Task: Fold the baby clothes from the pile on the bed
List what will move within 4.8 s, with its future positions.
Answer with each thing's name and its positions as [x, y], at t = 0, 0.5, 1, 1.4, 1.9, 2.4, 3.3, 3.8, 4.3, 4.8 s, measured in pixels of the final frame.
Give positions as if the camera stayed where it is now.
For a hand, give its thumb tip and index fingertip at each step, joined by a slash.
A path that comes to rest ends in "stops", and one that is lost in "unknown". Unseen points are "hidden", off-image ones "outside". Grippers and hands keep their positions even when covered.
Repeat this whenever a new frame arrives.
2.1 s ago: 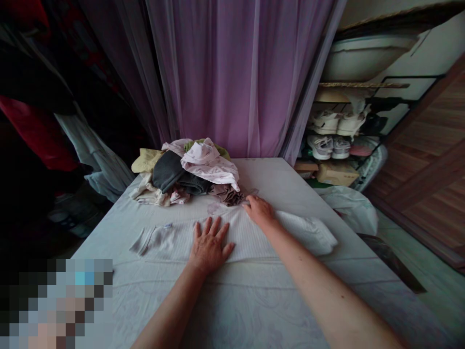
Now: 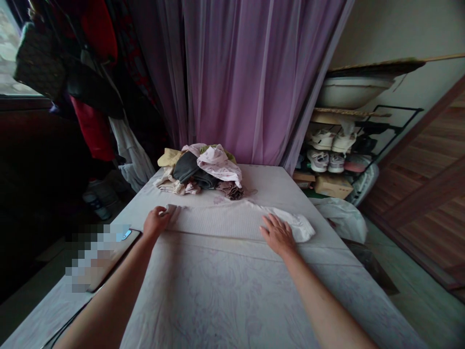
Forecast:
right hand: [263, 227]/[263, 217] [263, 227]/[263, 218] [284, 221]/[284, 213] [297, 216]/[294, 214] [298, 216]/[303, 213] [296, 217]/[306, 216] [265, 216]/[262, 208] [231, 211]/[233, 202] [241, 203]/[242, 199] [248, 216]/[244, 216]

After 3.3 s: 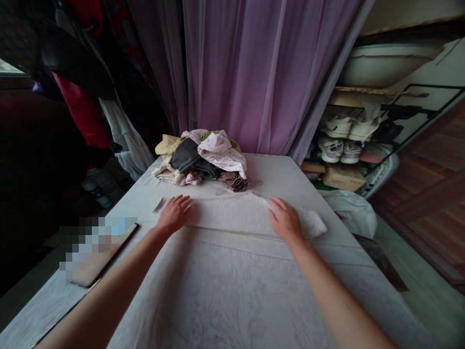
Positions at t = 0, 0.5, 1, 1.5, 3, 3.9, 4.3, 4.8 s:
left hand: [190, 208]/[191, 201] [199, 214]/[197, 201] [199, 214]/[197, 201] [199, 214]/[198, 201] [200, 215]/[198, 202] [199, 214]/[197, 201] [187, 224]/[190, 222] [168, 217]/[173, 218]
right hand: [270, 210]/[267, 201] [233, 203]/[236, 194] [244, 196]/[246, 191] [252, 209]/[247, 210] [256, 187]/[254, 188] [268, 219]/[264, 210] [306, 241]/[293, 231] [309, 226]/[301, 222]

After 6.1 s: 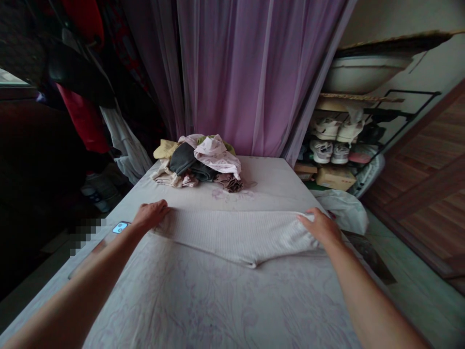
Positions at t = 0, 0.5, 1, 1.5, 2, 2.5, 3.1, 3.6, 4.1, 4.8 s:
left hand: [167, 210]/[165, 212] [194, 228]/[194, 214] [187, 227]/[186, 218] [246, 262]/[250, 255] [252, 259]/[253, 256] [254, 271]/[255, 261] [230, 245]/[232, 243] [161, 221]/[162, 214] [155, 215]/[153, 211] [158, 220]/[154, 224]
right hand: [298, 217]/[305, 216] [263, 230]/[261, 219] [270, 246]/[265, 236] [291, 242]/[289, 234] [313, 232]/[315, 232] [310, 235]/[314, 225] [278, 246]/[279, 233] [280, 246]/[279, 234] [246, 257]/[241, 252] [247, 260]/[245, 263]

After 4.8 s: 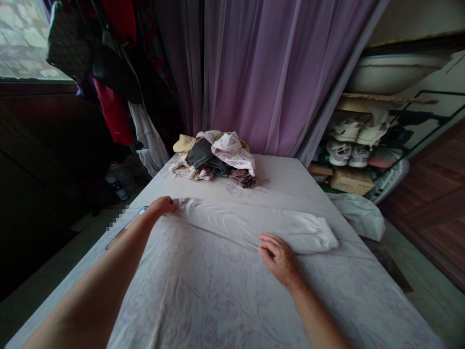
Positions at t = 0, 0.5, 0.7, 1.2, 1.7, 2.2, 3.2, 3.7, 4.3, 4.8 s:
left hand: [177, 206]/[173, 209] [185, 200]/[179, 205] [185, 203]/[180, 204] [175, 203]/[173, 196] [176, 204]/[170, 208] [173, 206]/[167, 211] [173, 203]/[171, 193] [197, 209]/[197, 200] stops
right hand: [261, 248]/[259, 250] [261, 247]/[258, 249] [261, 247]/[258, 249] [261, 247]/[258, 248] [261, 248]/[258, 249] [262, 249]/[260, 253] [259, 251]/[255, 248] [261, 249]/[257, 251] [261, 208]/[260, 208] [264, 214]/[263, 217]

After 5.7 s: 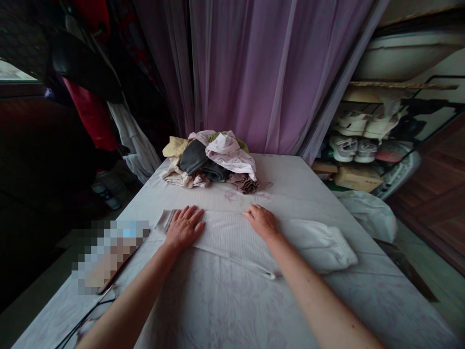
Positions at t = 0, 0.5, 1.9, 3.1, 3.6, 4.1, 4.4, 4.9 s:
left hand: [202, 222]/[202, 210] [202, 222]/[202, 210] [188, 225]/[190, 215] [172, 211]/[168, 214] [170, 212]/[165, 215] [175, 213]/[170, 217] [179, 218]/[173, 220] unknown
right hand: [245, 213]/[247, 214] [268, 238]/[261, 225] [254, 251]/[251, 239] [258, 251]/[252, 243] stops

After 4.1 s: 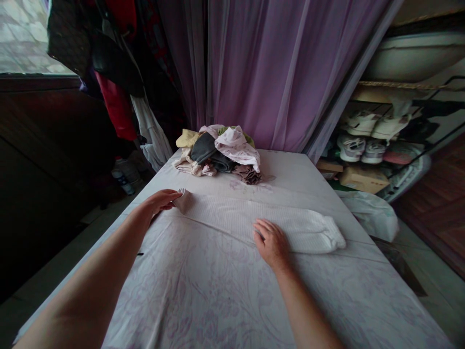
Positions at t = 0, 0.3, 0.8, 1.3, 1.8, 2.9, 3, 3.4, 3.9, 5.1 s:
right hand: [257, 231]/[251, 225] [257, 231]/[251, 225] [256, 231]/[251, 226] [271, 230]/[275, 221] [271, 230]/[275, 221] [274, 228]/[275, 223] [273, 228]/[275, 224] [273, 228]/[275, 224] [272, 229]/[275, 223] [317, 224]/[324, 231]

